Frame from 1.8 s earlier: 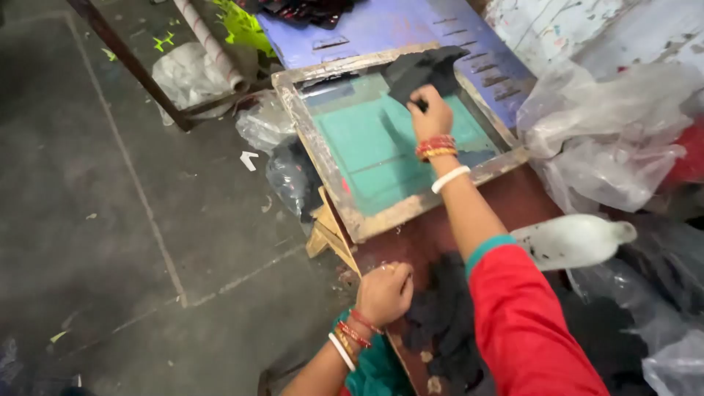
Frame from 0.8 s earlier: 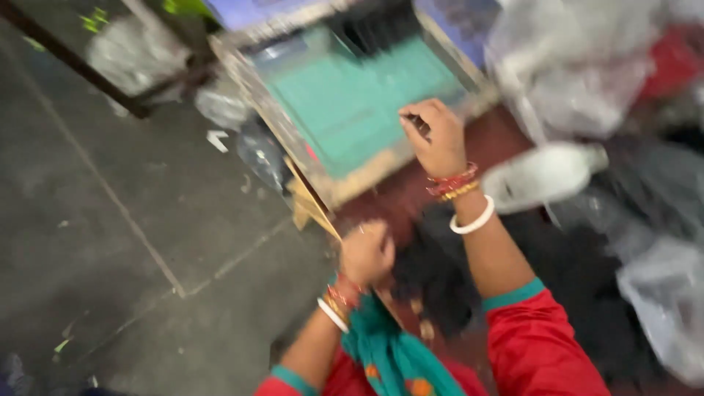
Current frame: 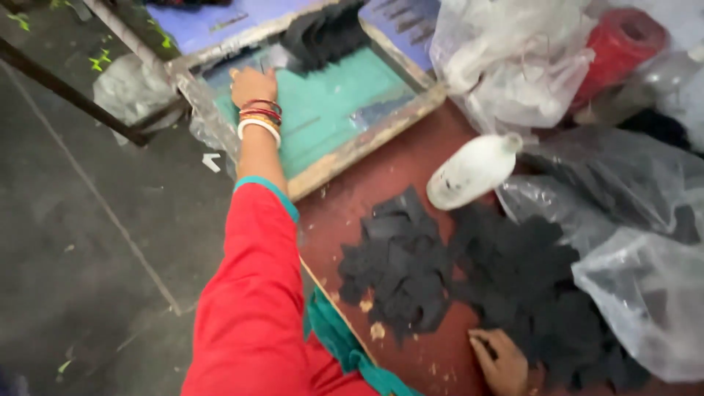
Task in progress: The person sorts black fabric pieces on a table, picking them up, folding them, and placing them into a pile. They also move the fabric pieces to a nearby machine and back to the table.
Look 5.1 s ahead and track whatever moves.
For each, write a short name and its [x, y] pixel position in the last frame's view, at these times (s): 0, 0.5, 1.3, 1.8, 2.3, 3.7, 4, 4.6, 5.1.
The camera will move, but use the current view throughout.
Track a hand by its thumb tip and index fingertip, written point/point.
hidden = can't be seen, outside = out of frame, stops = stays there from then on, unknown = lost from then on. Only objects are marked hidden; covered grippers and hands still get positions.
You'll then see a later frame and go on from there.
stack of black fabric pieces: [398, 275] [398, 275] [398, 275] [398, 275] [412, 265] [368, 251] [357, 224] [371, 222] [396, 256]
left hand: [270, 69]/[248, 71] [290, 33]/[280, 26] [375, 159]/[366, 150] [413, 299]/[404, 280] [392, 279]/[390, 271] [367, 265]/[362, 259] [370, 240]/[370, 241] [385, 245]/[387, 256] [400, 272]/[394, 271]

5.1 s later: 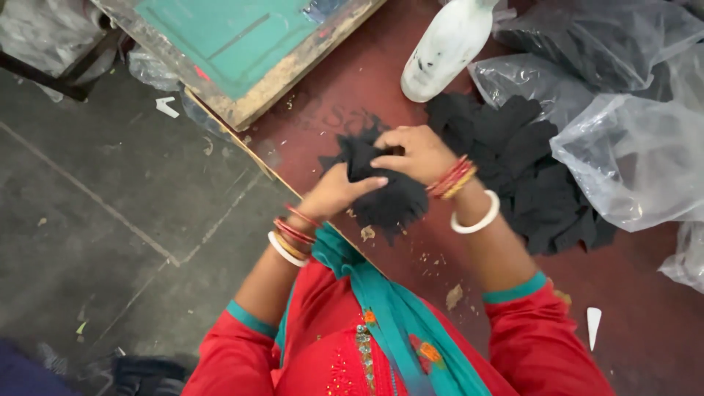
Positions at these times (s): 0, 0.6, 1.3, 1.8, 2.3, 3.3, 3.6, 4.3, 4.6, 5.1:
stack of black fabric pieces: [365, 161] [349, 160] [360, 176] [363, 179] [381, 190] [429, 228] [441, 220] [445, 228] stops
left hand: [371, 175]/[365, 176] [356, 171]/[361, 181] [370, 189]/[364, 184] [373, 195]/[362, 192] [371, 211]/[359, 194] [414, 243]/[418, 217] [426, 245]/[427, 199] [428, 244]/[442, 203] [427, 242]/[443, 203] [434, 242]/[445, 206]
right hand: [380, 163]/[382, 147] [405, 195]/[398, 170] [394, 223]/[390, 178] [416, 178]/[415, 140] [458, 175]/[474, 156] [431, 246]/[439, 211] [434, 242]/[455, 195] [441, 255]/[465, 214] [458, 241]/[460, 229] [445, 245]/[464, 212]

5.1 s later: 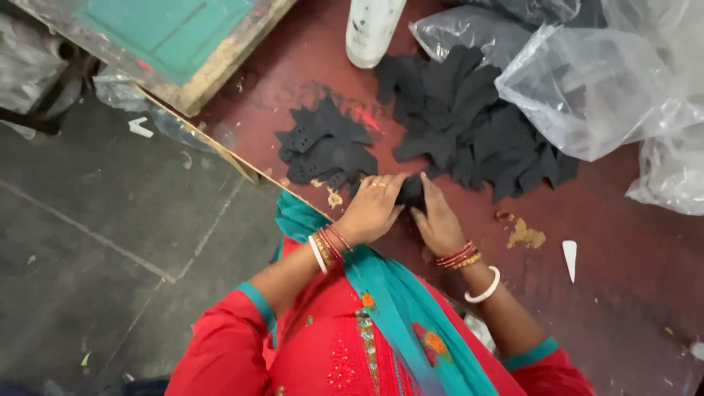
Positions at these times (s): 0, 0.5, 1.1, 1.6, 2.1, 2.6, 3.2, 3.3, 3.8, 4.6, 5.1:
stack of black fabric pieces: [411, 191] [218, 116] outside outside outside outside stops
stack of black fabric pieces: [327, 143] [327, 143] [327, 143] [327, 143] [327, 143] [327, 143] [347, 137] [348, 138] [340, 139] [343, 150] [345, 147]
left hand: [401, 210]/[405, 173] [319, 139]/[302, 119] [260, 122]/[257, 117] [263, 121]/[259, 117] [274, 119]/[272, 118] [276, 124]/[275, 119] [345, 138]/[316, 118] [344, 142]/[321, 120] [329, 129]/[315, 103] [323, 167]/[319, 140] [335, 157]/[313, 128]
right hand: [416, 213]/[427, 177] [329, 151]/[331, 133] outside outside outside outside [355, 136]/[347, 101] [352, 139]/[341, 105] [361, 167]/[369, 117] [363, 154]/[364, 126] [371, 168]/[374, 133]

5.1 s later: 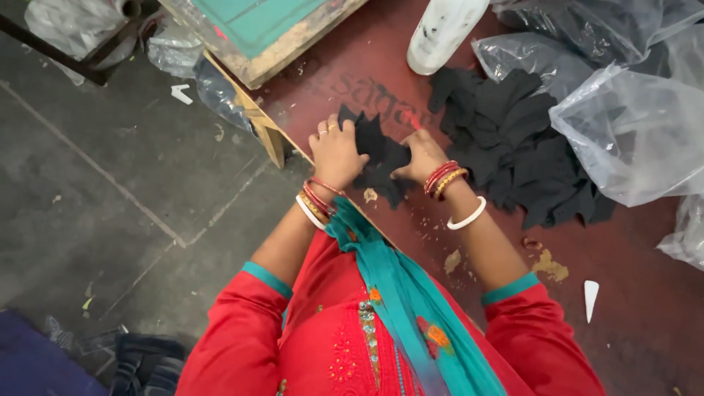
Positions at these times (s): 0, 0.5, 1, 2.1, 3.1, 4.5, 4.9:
stack of black fabric pieces: [376, 152] [372, 143] [377, 140] [398, 154] outside outside outside
left hand: [364, 160]/[348, 127] [365, 162]/[353, 133] [379, 155]/[376, 127] [399, 171]/[389, 122] [312, 108]/[306, 102] [310, 115]/[307, 106] [315, 114]/[311, 107]
right hand: [396, 176]/[406, 143] [418, 186]/[417, 173] [400, 140]/[415, 115] [386, 166]/[401, 129] outside outside outside

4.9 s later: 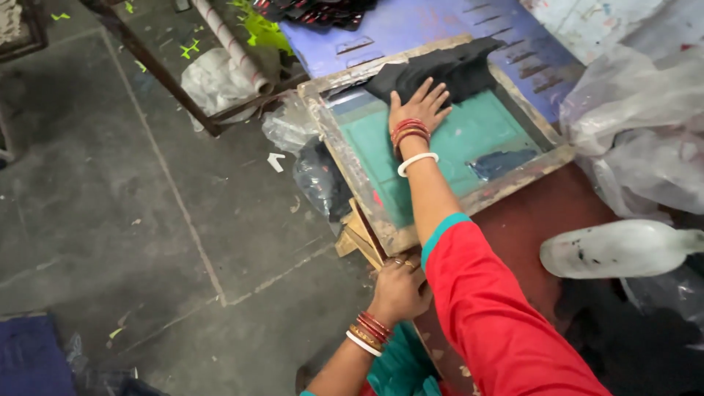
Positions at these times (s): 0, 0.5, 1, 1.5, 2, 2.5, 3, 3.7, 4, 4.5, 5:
stack of black fabric pieces: hidden hidden outside outside outside outside outside outside outside outside [492, 336]
left hand: [429, 285]/[427, 275] [426, 276]/[426, 263] [507, 383]/[505, 371] outside outside outside outside outside outside outside [476, 326]/[475, 289]
right hand: [395, 94]/[435, 78] [406, 224]/[435, 195] outside outside [679, 392]/[655, 339] outside/[696, 395] outside outside outside outside [563, 334]/[578, 304]

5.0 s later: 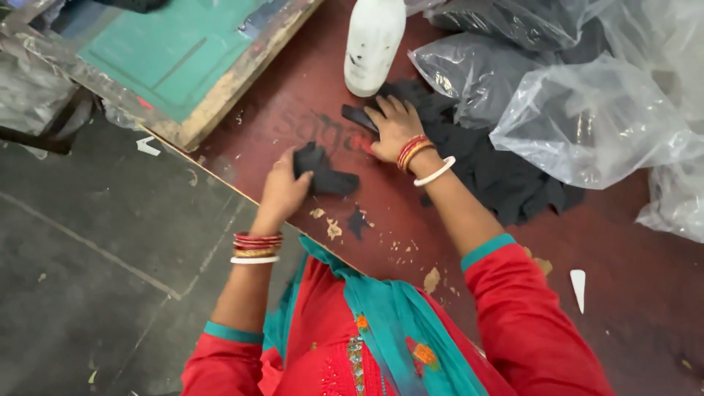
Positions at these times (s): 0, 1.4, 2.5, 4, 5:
stack of black fabric pieces: [322, 173] [319, 173] [313, 172] [358, 192] [310, 188]
loose bunch of black fabric pieces: hidden [388, 107] [388, 107] [395, 109] [382, 155]
left hand: [310, 174]/[294, 146] [353, 201]/[363, 202] [310, 201]/[293, 163] [352, 205]/[341, 178] [311, 201]/[292, 176]
right hand: [375, 137]/[367, 105] [346, 194]/[351, 154] [321, 201]/[337, 173] [384, 101]/[388, 85] [393, 178]/[404, 160]

